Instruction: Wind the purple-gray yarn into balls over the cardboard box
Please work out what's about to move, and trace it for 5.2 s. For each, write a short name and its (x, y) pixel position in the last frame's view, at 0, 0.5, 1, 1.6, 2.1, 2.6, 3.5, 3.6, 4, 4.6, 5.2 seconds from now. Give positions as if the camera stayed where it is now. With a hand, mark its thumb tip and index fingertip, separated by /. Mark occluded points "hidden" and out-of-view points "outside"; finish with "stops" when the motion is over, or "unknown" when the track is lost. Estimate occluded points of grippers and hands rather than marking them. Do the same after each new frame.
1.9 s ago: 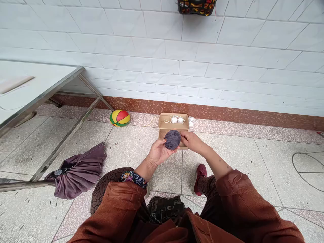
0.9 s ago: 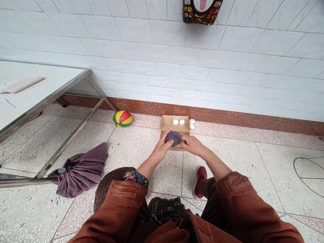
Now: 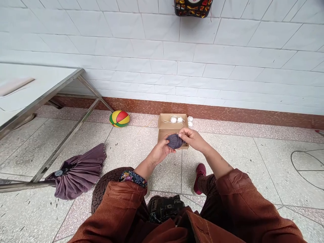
large purple-gray yarn ball: (175, 141) (177, 145) (167, 134) (180, 149) (171, 140) (169, 139) (164, 135) (164, 135) (173, 143) (167, 137) (172, 143)
left hand: (170, 141)/(176, 133) (173, 145)/(178, 133) (166, 137)/(167, 128) (178, 152)/(179, 135) (169, 145)/(172, 130) (172, 143)/(170, 133) (166, 138)/(164, 131) (167, 137)/(164, 132) (174, 150)/(177, 136) (166, 144)/(169, 127) (173, 150)/(175, 135)
right hand: (178, 135)/(181, 137) (177, 135)/(179, 137) (177, 136)/(176, 139) (176, 142)/(178, 143) (178, 136)/(178, 139) (174, 147)/(174, 149) (175, 143)/(175, 146) (173, 146)/(174, 150) (175, 141)/(175, 144) (175, 137)/(175, 139) (174, 141)/(175, 144)

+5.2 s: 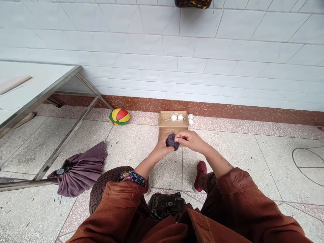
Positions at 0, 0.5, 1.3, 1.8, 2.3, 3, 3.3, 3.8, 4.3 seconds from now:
large purple-gray yarn ball: (173, 142) (169, 137) (177, 144) (168, 135) (168, 135) (167, 136) (165, 135) (164, 125) (180, 127)
left hand: (174, 149)/(176, 133) (168, 144)/(172, 128) (174, 152)/(178, 131) (169, 141)/(168, 130) unknown
right hand: (175, 140)/(175, 142) (177, 135)/(176, 138) (177, 131)/(178, 134) (176, 138)/(177, 142) (174, 141)/(173, 143) (176, 136)/(175, 138) (172, 142)/(173, 143) (176, 138)/(175, 136) (183, 115)/(182, 119)

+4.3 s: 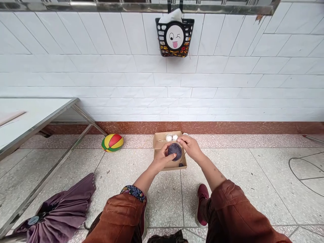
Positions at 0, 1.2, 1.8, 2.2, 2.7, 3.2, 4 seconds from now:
large purple-gray yarn ball: (174, 152) (177, 149) (173, 143) (167, 140) (174, 151) (163, 140) (172, 151)
left hand: (176, 154)/(175, 145) (179, 148)/(179, 141) (170, 145)/(172, 136) (168, 141)/(166, 135) (174, 150)/(176, 143) (162, 141)/(162, 135) (170, 154)/(173, 140)
right hand: (177, 140)/(176, 144) (182, 141)/(181, 144) (180, 143)/(178, 144) (171, 155)/(169, 157) (177, 139)/(179, 143) (172, 149)/(172, 151) (177, 140)/(176, 144)

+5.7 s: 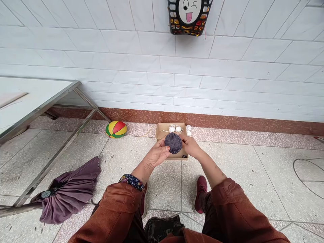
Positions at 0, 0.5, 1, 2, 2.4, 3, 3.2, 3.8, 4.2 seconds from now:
large purple-gray yarn ball: (173, 143) (167, 139) (177, 148) (176, 148) (176, 150) (167, 138) (166, 140) (178, 148) (166, 137)
left hand: (170, 148)/(174, 135) (171, 141)/(168, 134) (175, 153)/(178, 134) (178, 151)/(178, 142) (174, 155)/(178, 136) (166, 138)/(166, 133) (169, 138)/(165, 135) (177, 153)/(178, 137) (168, 140)/(166, 133)
right hand: (178, 140)/(176, 144) (173, 145)/(172, 148) (180, 135)/(180, 139) (175, 143)/(174, 145) (179, 137)/(180, 140) (177, 142)/(176, 144) (174, 147)/(173, 149) (181, 136)/(181, 139) (176, 145)/(174, 147)

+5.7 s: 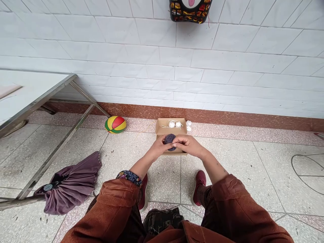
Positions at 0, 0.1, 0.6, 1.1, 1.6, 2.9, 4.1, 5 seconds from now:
large purple-gray yarn ball: (171, 142) (174, 146) (173, 144) (177, 159) (174, 154) (158, 132) (163, 133) (165, 135)
left hand: (176, 144)/(174, 137) (178, 148)/(179, 140) (176, 147)/(178, 139) (178, 164)/(183, 156) (172, 165)/(180, 138) (165, 135)/(159, 126) (168, 137)/(164, 128) (161, 140)/(166, 127)
right hand: (173, 144)/(173, 146) (176, 139)/(175, 142) (189, 126)/(188, 130) (203, 117)/(203, 120) (201, 123)/(203, 124) (168, 150)/(167, 155) (169, 154)/(170, 158) (176, 138)/(176, 143)

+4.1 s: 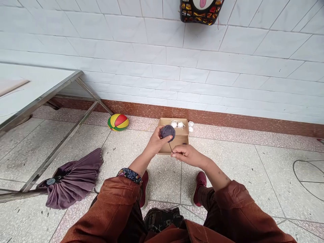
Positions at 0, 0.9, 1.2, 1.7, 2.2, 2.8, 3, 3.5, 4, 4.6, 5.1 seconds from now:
large purple-gray yarn ball: (168, 133) (170, 135) (162, 128) (177, 147) (174, 136) (178, 150) (179, 146) (171, 138) (182, 155) (174, 145) (169, 137)
left hand: (173, 136)/(168, 128) (167, 139)/(171, 127) (163, 130)/(162, 123) (178, 150)/(181, 138) (171, 137)/(175, 129) (179, 156)/(181, 137) (179, 154)/(181, 134) (175, 142)/(171, 132) (182, 162)/(187, 141) (168, 149)/(179, 134) (172, 144)/(169, 129)
right hand: (173, 154)/(174, 158) (181, 139)/(180, 143) (174, 150)/(173, 153) (186, 135)/(187, 140) (180, 141)/(179, 145) (185, 137)/(185, 139) (183, 137)/(183, 142) (178, 149)/(177, 151) (192, 131)/(190, 134) (199, 126)/(200, 130) (173, 154)/(172, 157)

